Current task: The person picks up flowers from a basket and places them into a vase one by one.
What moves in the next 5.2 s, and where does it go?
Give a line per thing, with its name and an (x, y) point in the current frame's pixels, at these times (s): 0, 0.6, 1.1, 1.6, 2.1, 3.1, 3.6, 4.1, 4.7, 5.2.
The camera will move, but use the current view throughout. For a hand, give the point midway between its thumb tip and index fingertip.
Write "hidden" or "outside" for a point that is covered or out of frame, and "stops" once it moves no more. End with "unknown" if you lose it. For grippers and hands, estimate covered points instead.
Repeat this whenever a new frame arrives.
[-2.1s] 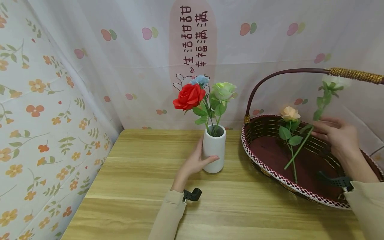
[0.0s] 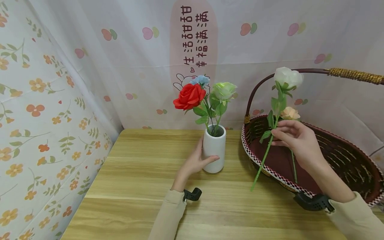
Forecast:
white rose: (278, 117) (283, 99) (282, 84) (283, 72) (276, 72) (250, 86) (241, 95) (236, 100) (232, 103) (228, 103)
right hand: (278, 128) (282, 111) (277, 97) (274, 89) (268, 86) (246, 98) (239, 106) (234, 113) (231, 116) (227, 118)

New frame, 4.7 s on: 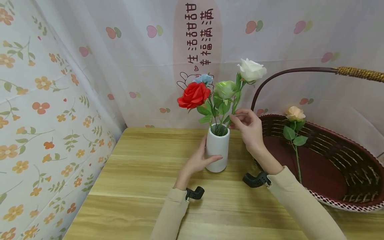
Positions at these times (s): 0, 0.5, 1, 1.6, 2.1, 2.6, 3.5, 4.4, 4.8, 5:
right hand: (235, 115) (232, 117) (230, 118) (230, 118) (233, 117) (235, 120) (258, 120) (288, 116) (297, 117) (300, 118)

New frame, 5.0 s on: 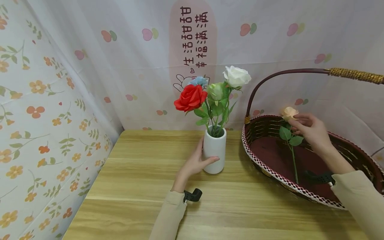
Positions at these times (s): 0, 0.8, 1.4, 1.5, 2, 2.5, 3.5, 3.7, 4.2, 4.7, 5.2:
peach rose: (291, 138) (291, 138) (291, 138) (291, 138) (290, 137) (288, 137) (294, 132) (296, 129) (299, 122) (300, 116) (299, 114)
right hand: (295, 119) (302, 129) (301, 138) (301, 139) (299, 141) (295, 143) (294, 136) (296, 133) (302, 125) (303, 120) (302, 118)

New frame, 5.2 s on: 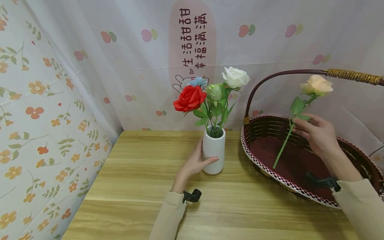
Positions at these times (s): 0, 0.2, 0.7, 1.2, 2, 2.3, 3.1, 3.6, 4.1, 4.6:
peach rose: (297, 114) (294, 115) (284, 118) (276, 120) (269, 106) (271, 97) (273, 84) (264, 86) (255, 93) (246, 103)
right hand: (300, 119) (296, 119) (287, 122) (278, 126) (270, 114) (270, 105) (266, 93) (259, 93) (249, 101) (241, 110)

